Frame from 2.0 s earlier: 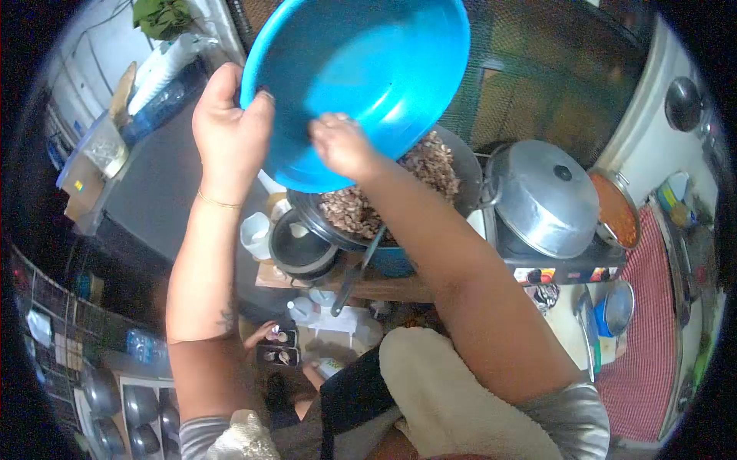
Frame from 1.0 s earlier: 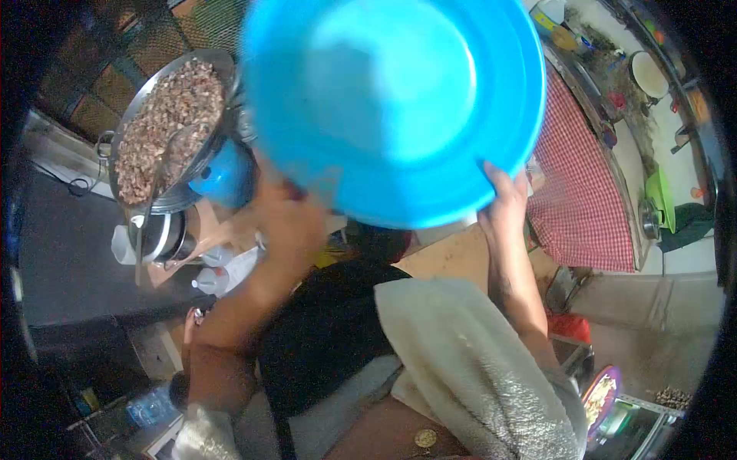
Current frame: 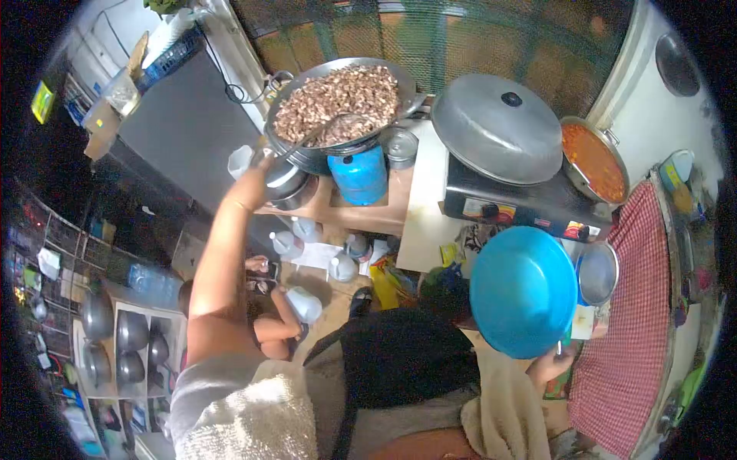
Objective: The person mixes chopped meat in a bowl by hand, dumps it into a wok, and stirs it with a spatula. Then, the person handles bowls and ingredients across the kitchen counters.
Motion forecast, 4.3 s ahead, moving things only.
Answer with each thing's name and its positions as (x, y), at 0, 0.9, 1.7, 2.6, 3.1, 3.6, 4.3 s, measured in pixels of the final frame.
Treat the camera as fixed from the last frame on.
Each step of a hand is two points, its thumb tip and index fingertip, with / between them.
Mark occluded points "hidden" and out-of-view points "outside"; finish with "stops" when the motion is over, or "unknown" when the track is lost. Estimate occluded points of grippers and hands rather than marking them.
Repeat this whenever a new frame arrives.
long metal spatula: (302, 143) (330, 59) (312, 48) (319, 129) (323, 146) (316, 147) (300, 122)
left hand: (262, 180)/(267, 153) (281, 18)/(279, 17) outside (313, 125)/(306, 123) (313, 144)/(317, 142) (309, 153)/(309, 154) (295, 147)/(297, 143)
right hand: (561, 341)/(564, 345) (514, 288)/(525, 287) (529, 306)/(536, 303) (514, 294)/(520, 292) (505, 254)/(510, 251) (519, 268)/(525, 266) (497, 266)/(500, 263)

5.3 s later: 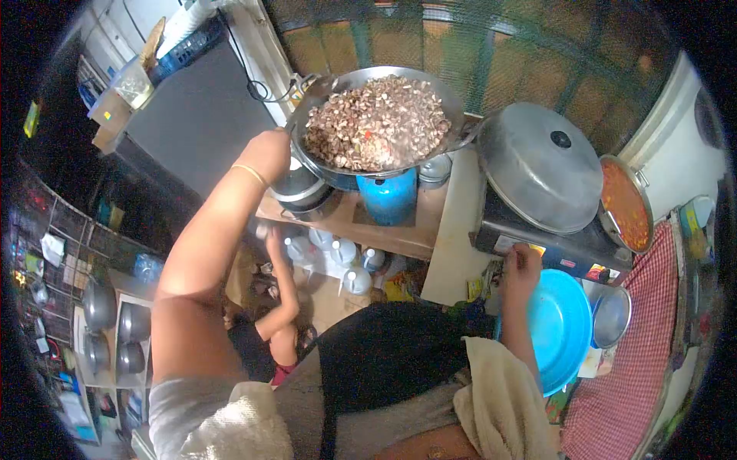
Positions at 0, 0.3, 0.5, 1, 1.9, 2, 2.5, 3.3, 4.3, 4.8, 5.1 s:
long metal spatula: (293, 121) (306, 140) (311, 139) (331, 95) (325, 103) (323, 100) (301, 155) (316, 143) (307, 111) (310, 136) (301, 127)
patterned cloth: (507, 275) (507, 275) (507, 275) (507, 275) (507, 275) (507, 275) (507, 275) (507, 275) (491, 258) (428, 163) (425, 158)
left hand: (280, 155)/(281, 148) (295, 154)/(293, 156) (315, 151)/(315, 152) (302, 136)/(303, 128) (306, 139)/(307, 138) (297, 141)/(298, 132) (303, 164)/(299, 173) (301, 146)/(299, 148) (286, 142)/(286, 137) (305, 150)/(298, 153) (296, 147)/(295, 150)
right hand: (511, 253)/(514, 248) (468, 141)/(468, 144) (463, 136)/(465, 144) (467, 136)/(464, 150) (454, 154)/(454, 165) (457, 161)/(455, 175) (477, 151)/(461, 161) (460, 338)/(461, 330) (515, 252)/(514, 255) (467, 147)/(461, 143) (454, 138)/(449, 136)

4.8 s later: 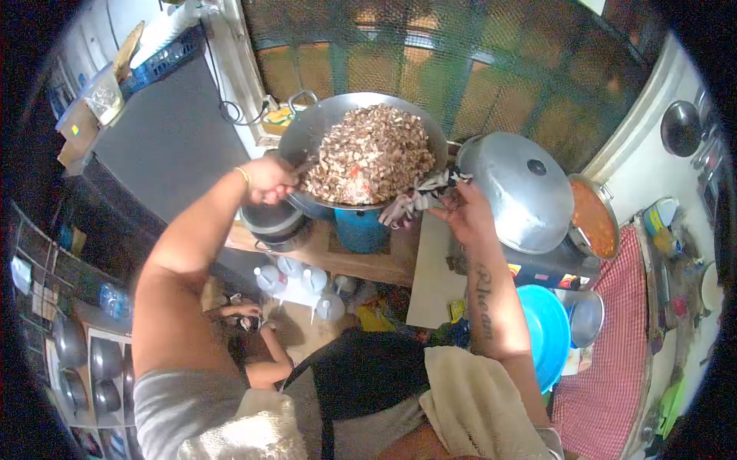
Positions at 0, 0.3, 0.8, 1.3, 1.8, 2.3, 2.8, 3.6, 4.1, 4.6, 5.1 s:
long metal spatula: (302, 169) (299, 161) (293, 152) (287, 134) (291, 166) (281, 126) (277, 154) (277, 157) (286, 148) (283, 136) (291, 161)
metal wok of chopped meat: (364, 151) (364, 151) (357, 149) (353, 150) (354, 150) (347, 150) (350, 149) (356, 150) stops
patterned cloth: (421, 198) (416, 192) (422, 186) (431, 187) (369, 212) (375, 213) (404, 193) (401, 205) (393, 220) (383, 216) (390, 207)
left hand: (297, 185)/(289, 188) (294, 184)/(292, 186) (280, 171)/(278, 171) (265, 166)/(271, 159) (279, 185)/(282, 187) (256, 165)/(258, 160) (264, 178)/(267, 177) (265, 183)/(267, 181) (269, 177)/(268, 180) (256, 175)/(260, 170) (281, 179)/(276, 183)
right hand: (460, 182)/(452, 178) (446, 172)/(439, 170) (448, 157)/(452, 161) (462, 177)/(461, 172) (398, 192)/(401, 194) (412, 186)/(416, 187) (422, 166)/(431, 167) (422, 186)/(421, 180) (410, 208)/(413, 198) (401, 201)/(408, 194) (409, 184)/(424, 181)

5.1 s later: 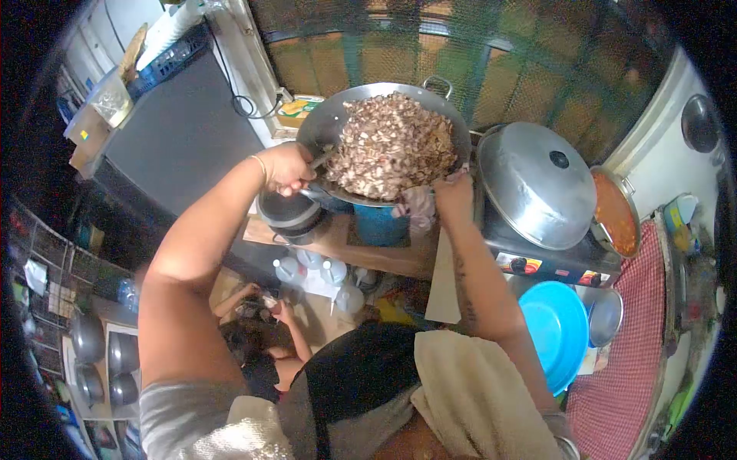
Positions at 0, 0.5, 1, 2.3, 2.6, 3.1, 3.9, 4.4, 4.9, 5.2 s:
long metal spatula: (319, 160) (314, 121) (312, 155) (325, 139) (311, 135) (324, 137) (325, 144) (330, 100) (322, 144) (316, 114)
patterned cloth: (420, 205) (413, 211) (433, 200) (406, 225) (400, 237) (390, 234) (416, 206) (412, 206) (419, 202) (419, 202)
left hand: (309, 178)/(305, 183) (287, 160)/(289, 152) (301, 180)/(302, 182) (300, 174)/(302, 172) (275, 181)/(280, 175) (301, 145)/(298, 144) (303, 158)/(305, 154) (304, 108)/(301, 109) (300, 150)/(300, 149) (289, 136)/(287, 134)
right hand: (438, 181)/(453, 177) (438, 186)/(442, 182) (446, 181)/(451, 172) (435, 195)/(415, 189) (435, 203)/(410, 200) (409, 225)/(410, 206) (429, 190)/(421, 185) (428, 191)/(424, 187) (438, 183)/(430, 179) (434, 188)/(425, 184)

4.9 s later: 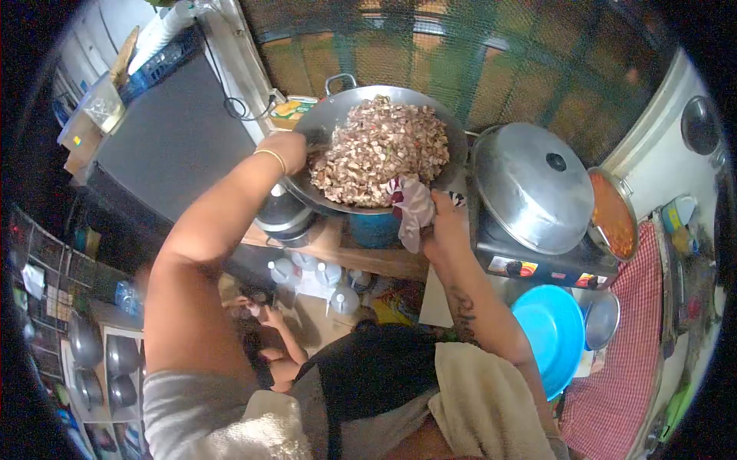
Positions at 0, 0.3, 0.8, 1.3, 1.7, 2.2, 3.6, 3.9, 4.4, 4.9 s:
long metal spatula: (314, 148) (307, 120) (352, 154) (339, 134) (320, 102) (295, 132) (344, 139) (359, 131) (324, 94) (305, 120)
patterned cloth: (413, 209) (414, 209) (411, 211) (411, 212) (427, 207) (443, 195) (429, 201) (428, 201) (445, 199) (415, 216)
left hand: (291, 155)/(292, 153) (279, 143)/(277, 141) (326, 179)/(320, 181) (313, 150)/(305, 152) (301, 119)/(298, 120) (274, 140)/(272, 138) (319, 151)/(313, 152) (335, 148)/(329, 149) (304, 102)/(301, 102) (284, 130)/(284, 127)
right hand: (432, 189)/(424, 186) (429, 195)/(419, 191) (429, 195)/(423, 191) (426, 194)/(419, 186) (444, 185)/(435, 183) (454, 178)/(444, 178) (446, 181)/(437, 179) (449, 180)/(442, 180) (467, 186)/(473, 184) (431, 203)/(443, 196)

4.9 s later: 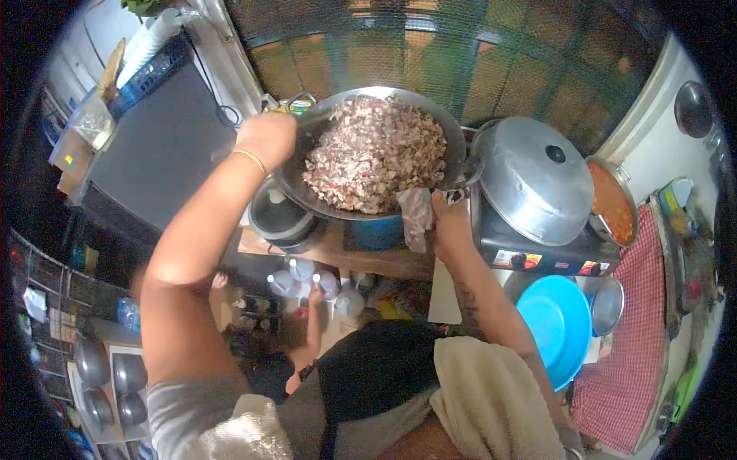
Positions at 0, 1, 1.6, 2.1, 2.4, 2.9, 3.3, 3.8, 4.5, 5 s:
long metal spatula: (304, 124) (311, 140) (347, 158) (351, 240) (355, 215) (361, 212) (300, 159) (316, 181) (323, 168) (328, 176)
metal wok of chopped meat: (373, 152) (390, 151) (400, 151) (394, 155) (383, 155) (376, 155) (381, 153) stops
patterned cloth: (419, 215) (451, 208) (422, 219) (413, 218) (404, 216) stops
left hand: (283, 135)/(282, 133) (294, 153)/(291, 155) (321, 205)/(330, 165) (310, 288)/(326, 253) (335, 260)/(338, 239) (357, 247)/(357, 233) (285, 195)/(285, 188) (319, 205)/(309, 208) (319, 196)/(314, 194) (330, 200)/(325, 204)
right hand: (436, 201)/(446, 194) (470, 178)/(460, 178) (445, 193)/(433, 186) (440, 195)/(423, 192) (429, 196)/(414, 192) stops

